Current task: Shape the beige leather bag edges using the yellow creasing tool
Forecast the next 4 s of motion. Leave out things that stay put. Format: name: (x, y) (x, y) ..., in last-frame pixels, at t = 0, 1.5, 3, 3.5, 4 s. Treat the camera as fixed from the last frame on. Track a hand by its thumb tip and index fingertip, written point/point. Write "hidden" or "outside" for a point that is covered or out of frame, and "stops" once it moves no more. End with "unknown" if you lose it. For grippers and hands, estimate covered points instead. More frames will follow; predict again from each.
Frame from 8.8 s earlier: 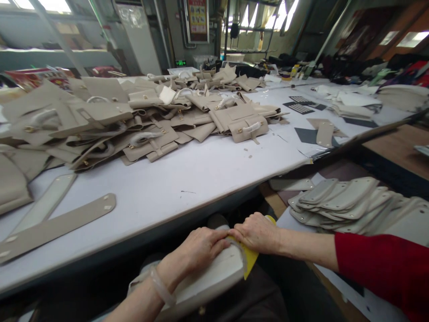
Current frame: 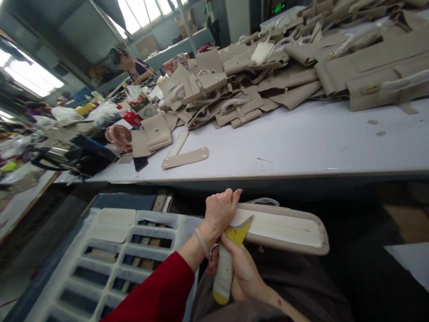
beige leather bag: (275, 228) (255, 226) hidden hidden hidden
beige leather strip with studs: (186, 158) (186, 158) (186, 158) (183, 159) (178, 150)
left hand: (238, 192)/(232, 204) (217, 207)/(221, 200) (148, 218)/(151, 215) (169, 165)/(160, 158) (162, 152)/(158, 157)

